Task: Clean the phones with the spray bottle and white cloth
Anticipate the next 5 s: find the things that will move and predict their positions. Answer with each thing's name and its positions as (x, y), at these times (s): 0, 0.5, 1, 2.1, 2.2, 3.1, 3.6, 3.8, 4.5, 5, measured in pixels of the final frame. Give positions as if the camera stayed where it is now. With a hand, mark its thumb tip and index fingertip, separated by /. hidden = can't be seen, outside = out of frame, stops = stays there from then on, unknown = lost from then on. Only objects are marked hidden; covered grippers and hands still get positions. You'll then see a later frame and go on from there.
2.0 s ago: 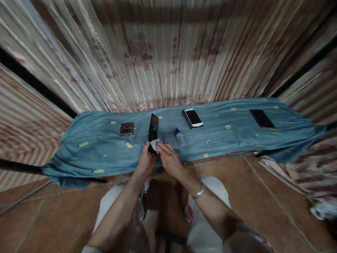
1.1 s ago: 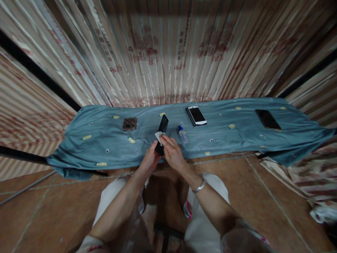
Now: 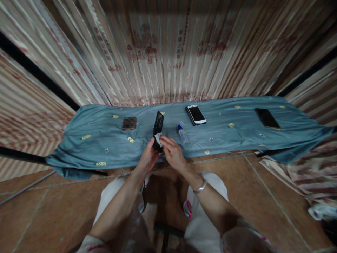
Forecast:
black flip phone: (158, 131) (164, 131) (159, 131) (148, 133) (151, 132) (163, 136) (166, 136) (167, 134) (162, 134) (156, 132)
white cloth: (158, 138) (160, 136) (158, 139) (152, 150) (160, 140) (171, 137) (172, 139) (172, 138) (167, 139) (159, 143)
left hand: (154, 138)/(160, 138) (162, 140)/(163, 143) (163, 143)/(159, 141) (149, 137)/(152, 140) (151, 137)/(154, 140) (155, 141)/(166, 141) (157, 139)/(165, 143) (171, 152)/(158, 139) (166, 147)/(159, 140) (156, 139)/(155, 140)
right hand: (166, 146)/(155, 139) (167, 143)/(159, 135) (166, 146)/(156, 139) (161, 154)/(150, 152) (166, 147)/(157, 142) (169, 132)/(169, 137) (170, 132)/(172, 137) (171, 132)/(172, 137) (166, 135)/(163, 137) (157, 144)/(155, 146)

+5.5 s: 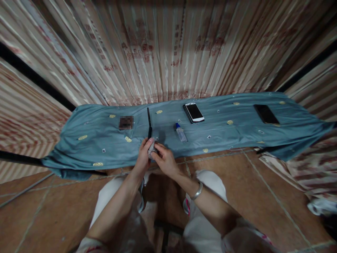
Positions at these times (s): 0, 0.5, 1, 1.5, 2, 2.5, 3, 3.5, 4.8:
black flip phone: (150, 129) (153, 131) (160, 143) (158, 145) (152, 139) (145, 135) (152, 135) (157, 134) (159, 138)
white cloth: (152, 148) (162, 138) (161, 134) (168, 127) (149, 143) (144, 149) (155, 137) (162, 132) hidden
left hand: (153, 138)/(152, 140) (149, 135)/(154, 141) (155, 143)/(164, 147) (151, 144)/(164, 152) (147, 142)/(152, 142) (140, 139)/(148, 139) (152, 138)/(155, 140) (158, 144)/(157, 144) (152, 142)/(164, 144)
right hand: (151, 153)/(147, 144) (162, 141)/(160, 133) (167, 139)/(159, 131) (171, 131)/(165, 122) (156, 150)/(145, 141) (152, 156)/(140, 147) (159, 142)/(152, 133) (163, 128)/(159, 123) (169, 120)/(169, 122)

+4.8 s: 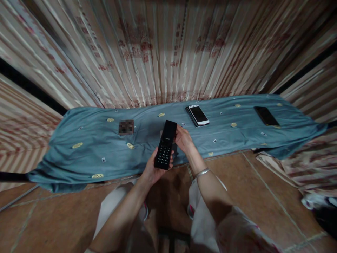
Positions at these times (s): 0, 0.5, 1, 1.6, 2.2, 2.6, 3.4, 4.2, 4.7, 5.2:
black flip phone: (166, 144) (164, 144) (160, 144) (152, 144) (158, 139) (168, 135) (198, 113) stops
left hand: (158, 148)/(172, 150) (156, 148)/(168, 150) (152, 146)/(163, 146) (145, 141)/(153, 138) (155, 135)/(160, 139) (165, 131)/(169, 134) (165, 137)/(162, 133) (159, 139)/(159, 135) (164, 142)/(165, 134) (165, 142)/(162, 142)
right hand: (175, 124)/(176, 126) (176, 126)/(174, 128) (173, 131)/(170, 132) (161, 150)/(155, 142) (160, 149)/(160, 139) (169, 143)/(170, 136) (199, 119)/(203, 112) (168, 139)/(165, 135) (166, 138)/(166, 140) (169, 137)/(169, 137)

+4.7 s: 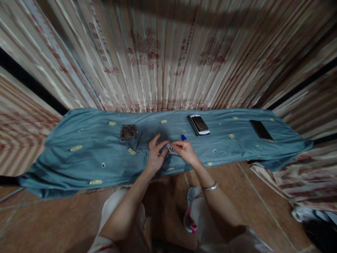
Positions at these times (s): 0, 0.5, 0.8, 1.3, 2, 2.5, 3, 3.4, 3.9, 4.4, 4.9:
white cloth: (170, 148) (169, 150) (170, 149) (172, 152) (149, 162) (152, 161) (155, 159) (150, 157) (149, 154) (151, 152) (150, 151)
clear spray bottle with blue cap: (185, 141) (185, 141) (185, 141) (185, 141) (185, 141) (184, 145) (182, 147) (167, 161) (160, 160) (163, 157) (162, 155)
left hand: (166, 149)/(168, 142) (169, 150)/(165, 149) (164, 149)/(160, 144) (158, 151)/(156, 148) (151, 149)/(157, 151) (151, 151)/(155, 152) (149, 149)/(154, 148) (147, 149)/(153, 148) (148, 148)/(152, 148) (150, 146)/(154, 145) (151, 145)/(154, 148)
right hand: (169, 146)/(168, 148) (173, 145)/(172, 145) (176, 139)/(173, 141) (170, 139)/(167, 138) (154, 149)/(149, 144) (180, 138)/(179, 133) (177, 142)/(177, 145) (161, 153)/(158, 143) (157, 162)/(152, 147) (158, 158)/(154, 146) (158, 157)/(153, 146)

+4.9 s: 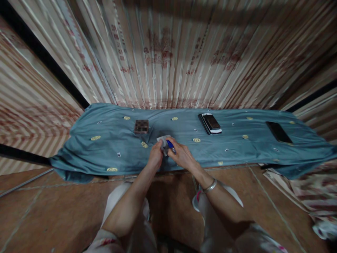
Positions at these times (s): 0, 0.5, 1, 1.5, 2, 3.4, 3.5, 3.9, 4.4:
white cloth: (163, 143) (165, 143) (164, 144) (168, 149) (166, 152) (183, 145) (184, 145) (194, 137) (187, 134)
clear spray bottle with blue cap: (173, 149) (175, 149) (176, 148) (186, 141) (189, 138) stops
brown checkered square phone: (141, 127) (141, 127) (141, 127) (141, 127) (141, 127) (140, 126) (145, 127) (167, 134) (180, 141)
left hand: (163, 139)/(165, 141) (164, 138)/(167, 141) (163, 138)/(165, 140) (163, 141)/(166, 142) (163, 144)/(163, 144) (147, 131)/(130, 120) unknown
right hand: (169, 150)/(165, 139) (170, 150)/(166, 140) (170, 149)/(167, 136) (181, 141)/(183, 129) (170, 142)/(164, 149) (188, 141)/(184, 144) (189, 141)/(184, 143) (198, 132)/(193, 133) (188, 136)/(184, 139)

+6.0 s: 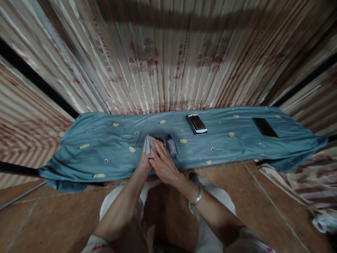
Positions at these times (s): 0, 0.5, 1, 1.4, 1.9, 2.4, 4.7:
white cloth: (149, 145) (153, 142) (158, 140) (162, 139) (164, 137) (164, 142) (154, 150)
brown checkered square phone: hidden hidden hidden (160, 151) (161, 149) (160, 150) (153, 146)
right hand: (150, 160)/(147, 147) (151, 158)/(151, 142) (162, 147)/(157, 139) (167, 144)/(161, 139) (167, 142)/(163, 139) (167, 145)/(162, 142) (156, 157)/(151, 150)

